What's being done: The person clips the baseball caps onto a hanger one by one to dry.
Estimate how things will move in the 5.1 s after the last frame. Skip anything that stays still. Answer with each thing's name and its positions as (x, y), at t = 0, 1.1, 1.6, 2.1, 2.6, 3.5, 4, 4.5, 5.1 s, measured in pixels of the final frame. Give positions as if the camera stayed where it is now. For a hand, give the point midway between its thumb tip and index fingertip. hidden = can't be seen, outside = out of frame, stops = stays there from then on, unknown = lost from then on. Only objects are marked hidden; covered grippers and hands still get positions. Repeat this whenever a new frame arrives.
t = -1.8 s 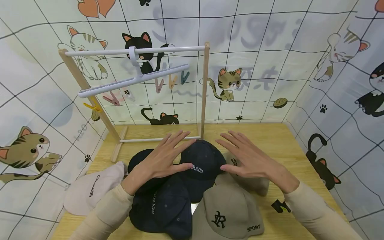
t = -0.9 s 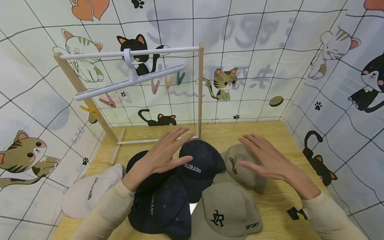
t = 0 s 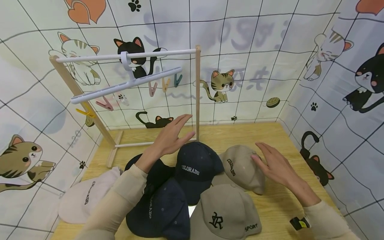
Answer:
beige COLORADO baseball cap: (241, 169) (241, 169) (244, 170) (252, 168) (258, 162) (260, 161) (259, 156) (256, 154) (256, 155)
wooden drying rack with white rails: (143, 99) (143, 99) (145, 99) (152, 99) (164, 97) (186, 98) stops
left hand: (196, 124) (201, 107) (201, 104) (209, 104) (222, 105) (244, 107) (242, 107) (228, 98) (231, 85)
right hand: (257, 150) (255, 154) (254, 155) (261, 152) (271, 149) (284, 147) (278, 142) (272, 137) (270, 139)

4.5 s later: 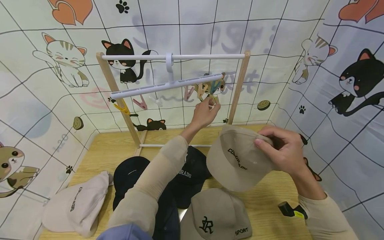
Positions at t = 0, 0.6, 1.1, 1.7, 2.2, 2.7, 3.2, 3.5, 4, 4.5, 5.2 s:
beige COLORADO baseball cap: (239, 159) (239, 160) (236, 157) (230, 150) (227, 142) (222, 141) (221, 139) (219, 138) (218, 137) (216, 137) (215, 136)
left hand: (219, 100) (222, 88) (221, 87) (226, 88) (225, 90) (228, 95) (223, 101) (220, 101) stops
right hand: (259, 140) (258, 142) (252, 138) (241, 130) (234, 124) (227, 120) (225, 118) (223, 116) (222, 115) (222, 113) (223, 111)

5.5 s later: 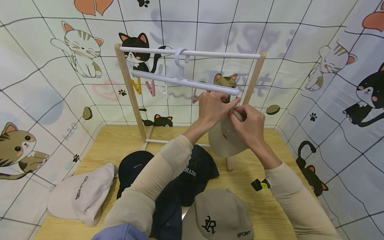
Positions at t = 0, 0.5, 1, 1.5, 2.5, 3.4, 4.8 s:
beige COLORADO baseball cap: (226, 136) (227, 135) (225, 133) (228, 133) (214, 137) stops
left hand: (234, 105) (235, 102) (233, 102) (231, 106) (222, 113) (222, 146) (226, 196)
right hand: (235, 112) (234, 112) (232, 113) (230, 116) (230, 124) (236, 130) (217, 128)

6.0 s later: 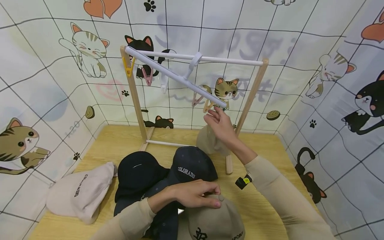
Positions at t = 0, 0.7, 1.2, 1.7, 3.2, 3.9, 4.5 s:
khaki SPORT baseball cap: (212, 220) (213, 223) (216, 216) (214, 202) (203, 145) (194, 138) (197, 136)
lavender hanger with colored clips: (182, 81) (182, 82) (182, 83) (182, 83) (186, 85) (191, 85) (191, 88)
left hand: (220, 203) (224, 211) (225, 203) (223, 187) (204, 120) (191, 111) (198, 111)
right hand: (213, 110) (214, 103) (213, 102) (208, 104) (211, 109) (215, 105) (219, 102)

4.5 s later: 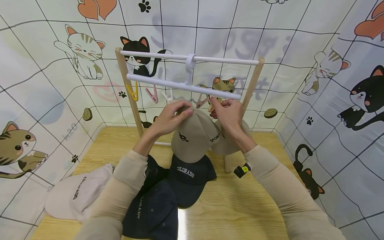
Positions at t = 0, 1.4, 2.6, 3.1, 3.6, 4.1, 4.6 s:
khaki SPORT baseball cap: (194, 135) (209, 129) (213, 134) stops
left hand: (195, 111) (207, 106) (207, 109) (207, 109) (209, 108) (211, 106) (212, 105)

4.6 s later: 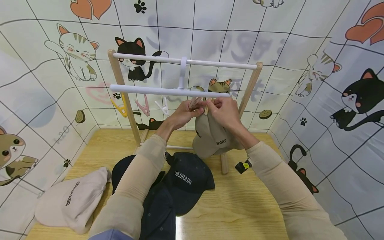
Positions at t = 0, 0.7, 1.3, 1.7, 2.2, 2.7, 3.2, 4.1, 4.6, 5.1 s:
khaki SPORT baseball cap: (211, 135) (210, 136) (207, 135) (206, 134) (201, 136) stops
lavender hanger with colored clips: (179, 92) (180, 91) (184, 87) stops
left hand: (208, 106) (206, 106) (206, 108) (202, 110) (196, 126) (194, 147) (195, 154) (197, 154) (197, 155) (195, 152)
right hand: (211, 105) (212, 109) (213, 109) (213, 107) (217, 111) (212, 114) (199, 111) (196, 102) (192, 96) (192, 94)

